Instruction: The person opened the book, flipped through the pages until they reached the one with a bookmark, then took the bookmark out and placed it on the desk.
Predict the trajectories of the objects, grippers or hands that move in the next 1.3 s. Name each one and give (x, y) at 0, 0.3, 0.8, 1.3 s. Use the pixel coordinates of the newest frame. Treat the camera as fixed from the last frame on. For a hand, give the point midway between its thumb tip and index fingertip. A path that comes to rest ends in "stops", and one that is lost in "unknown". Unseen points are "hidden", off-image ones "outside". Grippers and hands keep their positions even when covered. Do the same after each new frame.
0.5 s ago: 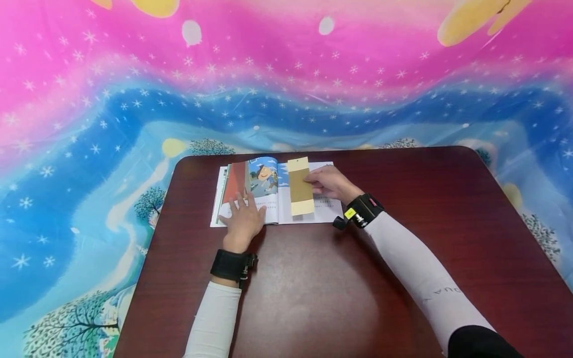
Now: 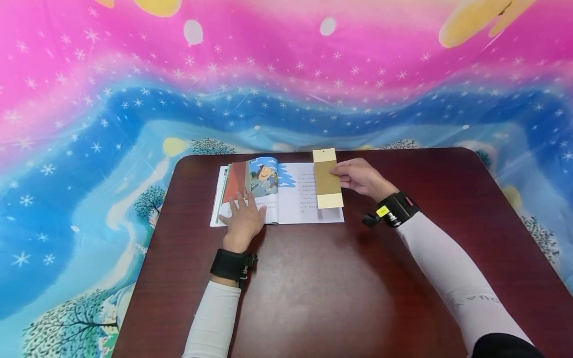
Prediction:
tan and cream bookmark: (328, 179) (343, 180) (356, 186) (362, 190)
right hand: (332, 172) (347, 173) (362, 179) (367, 184)

